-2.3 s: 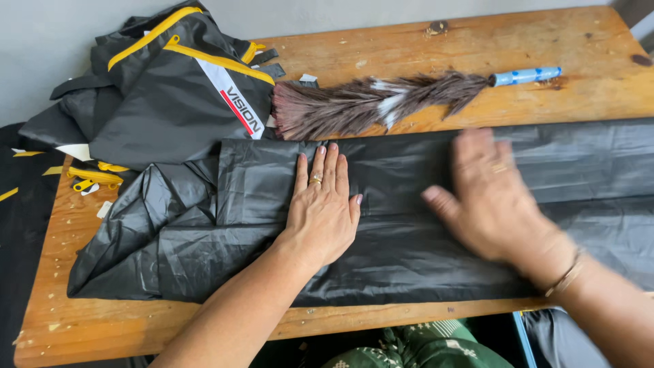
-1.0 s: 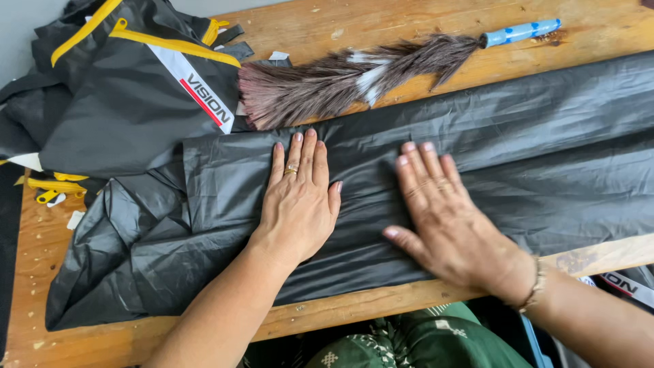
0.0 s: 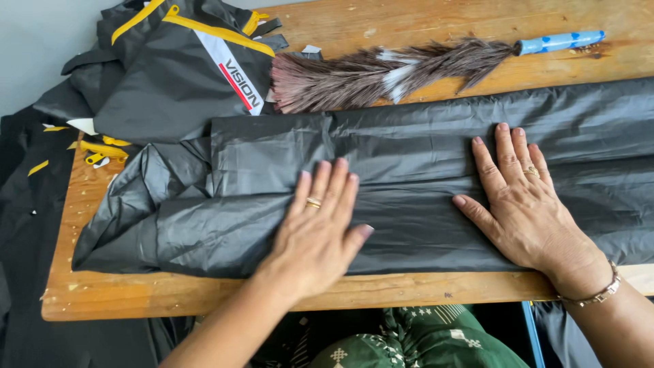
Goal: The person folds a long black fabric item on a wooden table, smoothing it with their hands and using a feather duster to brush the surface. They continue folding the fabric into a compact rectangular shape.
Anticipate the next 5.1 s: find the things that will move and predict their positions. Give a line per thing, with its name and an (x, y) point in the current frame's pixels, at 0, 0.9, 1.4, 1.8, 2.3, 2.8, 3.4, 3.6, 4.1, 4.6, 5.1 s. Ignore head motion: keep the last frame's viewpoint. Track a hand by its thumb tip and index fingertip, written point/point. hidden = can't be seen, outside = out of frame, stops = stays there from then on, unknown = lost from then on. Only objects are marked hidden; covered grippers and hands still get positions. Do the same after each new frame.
long black fabric garment: (393, 189) (400, 184) (399, 184) (391, 175) (388, 201) (388, 202) (384, 204) (391, 178) (394, 178) (392, 181) (397, 180)
feather duster with blue handle: (421, 67) (421, 67) (422, 65) (423, 49) (414, 176) (442, 185) (422, 186) (528, 134) (528, 130) (468, 116) (467, 114)
left hand: (372, 223)/(353, 171) (385, 193)/(384, 144) (383, 192)/(382, 145) (376, 186)/(372, 142) (374, 185)/(387, 150) (373, 184)/(362, 146) (360, 190)/(356, 163) (368, 178)/(356, 173) (371, 178)/(356, 174) (376, 188)/(365, 189) (384, 191)/(366, 200)
right hand: (458, 202)/(477, 141) (397, 231)/(413, 154) (470, 88)/(467, 48) (452, 45)/(441, 41) (458, 226)/(427, 176) (499, 227)/(473, 177) (462, 229)/(441, 186) (538, 177)/(529, 139) (537, 166)/(523, 133) (491, 155)/(465, 132) (511, 138)/(477, 108)

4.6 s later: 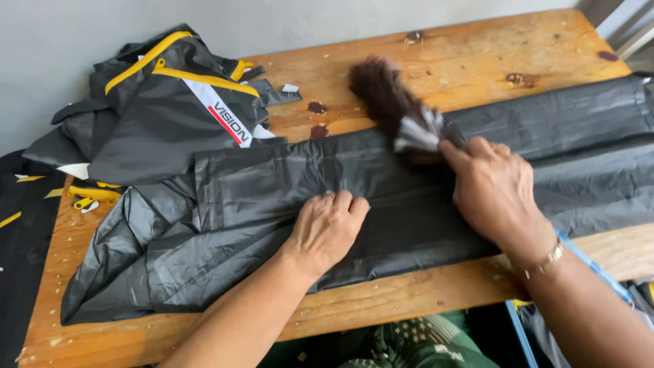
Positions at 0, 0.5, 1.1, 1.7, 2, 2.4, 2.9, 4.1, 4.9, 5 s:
long black fabric garment: (378, 202) (383, 200) (398, 210) (387, 198) (387, 196) (391, 196) (392, 195) (389, 214) (396, 218) (398, 218)
feather duster with blue handle: (437, 141) (436, 139) (377, 189) (428, 91) (400, 96) (403, 90) stops
left hand: (364, 210)/(354, 211) (372, 211)/(356, 222) (381, 233)/(379, 198) (386, 237)/(376, 198) (386, 237)/(376, 199) (387, 237)/(378, 197) (377, 240)/(379, 208) (364, 256)/(361, 270) (345, 221)/(349, 216) (339, 216)/(346, 221)
right hand: (461, 172)/(436, 155) (475, 156)/(444, 134) (417, 175)/(381, 168) (467, 89)/(436, 81) (424, 91)/(401, 74) (383, 145)/(377, 124) (396, 162)/(390, 132) (438, 223)/(421, 225) (468, 244)/(458, 207) (481, 242)/(467, 209)

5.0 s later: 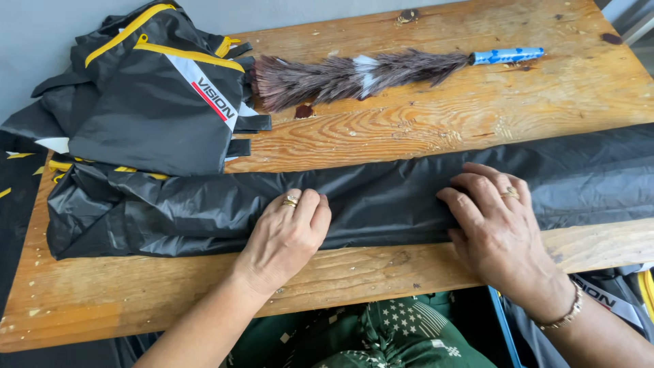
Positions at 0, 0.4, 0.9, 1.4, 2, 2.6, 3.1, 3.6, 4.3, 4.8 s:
long black fabric garment: (373, 201) (371, 203) (371, 207) (377, 201) (380, 203) (389, 205) (393, 205) (386, 204) (383, 206) (357, 209)
left hand: (312, 198)/(319, 203) (283, 219)/(299, 186) (305, 263)/(316, 190) (377, 226)/(358, 166) (379, 225)/(358, 168) (372, 212)/(359, 169) (371, 214)/(357, 169) (370, 216)/(357, 170) (387, 264)/(370, 184) (341, 248)/(344, 204)
right hand: (459, 228)/(444, 194) (481, 229)/(462, 207) (477, 233)/(456, 204) (474, 235)/(454, 203) (474, 224)/(457, 212) (475, 224)/(460, 212) (472, 222)/(462, 212) (476, 229)/(460, 212) (478, 238)/(458, 210) (423, 237)/(381, 200)

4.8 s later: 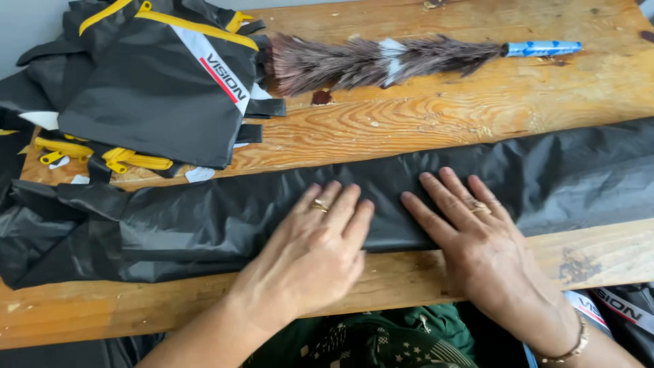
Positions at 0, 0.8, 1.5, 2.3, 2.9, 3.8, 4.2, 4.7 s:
long black fabric garment: (380, 204) (371, 205) (374, 201) (365, 204) (375, 200) (382, 206) (397, 210) (460, 219)
left hand: (362, 247)/(367, 198) (291, 253)/(322, 191) (372, 249)/(347, 165) (326, 221)/(334, 193) (306, 195)/(326, 179) (302, 234)/(324, 184) (333, 256)/(352, 194) (380, 242)/(386, 207)
right hand: (451, 238)/(408, 196) (456, 236)/(422, 198) (429, 227)/(405, 190) (414, 241)/(371, 211) (383, 257)/(386, 230) (420, 248)/(398, 225) (438, 252)/(415, 229) (433, 278)/(432, 198)

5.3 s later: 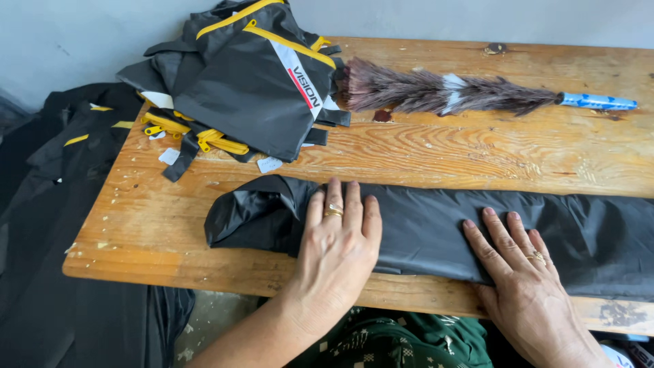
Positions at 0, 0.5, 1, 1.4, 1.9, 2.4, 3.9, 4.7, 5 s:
long black fabric garment: (511, 240) (509, 242) (507, 243) (504, 243) (503, 242) (501, 245) (491, 234) stops
left hand: (368, 225)/(372, 198) (331, 218)/(335, 187) (292, 199)/(292, 187) (379, 245)/(389, 199) (372, 217)/(338, 175) (464, 278)/(431, 208) (345, 249)/(364, 211) (318, 242)/(345, 219) (376, 244)/(373, 206)
right hand: (483, 289)/(468, 225) (483, 288)/(471, 227) (490, 293)/(476, 230) (487, 291)/(475, 229) (480, 293)/(463, 231) (477, 287)/(465, 232) (440, 245)/(419, 226) (412, 247)/(389, 217) (414, 249)/(390, 221)

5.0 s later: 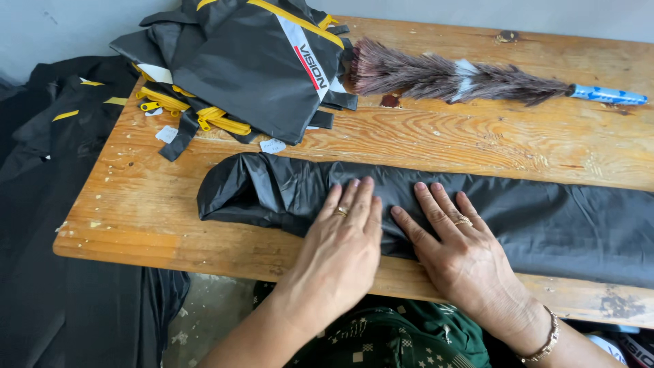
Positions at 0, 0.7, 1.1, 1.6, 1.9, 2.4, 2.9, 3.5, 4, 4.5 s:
long black fabric garment: (506, 224) (519, 223) (508, 218) (501, 210) (503, 210) (510, 209) (507, 218) (506, 222) (495, 227) (481, 229)
left hand: (383, 233)/(381, 193) (428, 225)/(407, 173) (448, 248)/(423, 185) (401, 198)/(421, 188) (388, 196)/(407, 188) (387, 192)/(402, 183) (387, 194)/(400, 186) (417, 277)/(437, 207) (425, 267)/(442, 229) (411, 268)/(436, 236)
right hand: (421, 239)/(397, 210) (418, 271)/(429, 197) (507, 275)/(484, 208) (516, 242)/(487, 200) (527, 240)/(488, 200) (481, 254)/(475, 237) (471, 263)/(458, 248) (473, 265)/(462, 253) (435, 267)/(450, 199) (531, 244)/(576, 199)

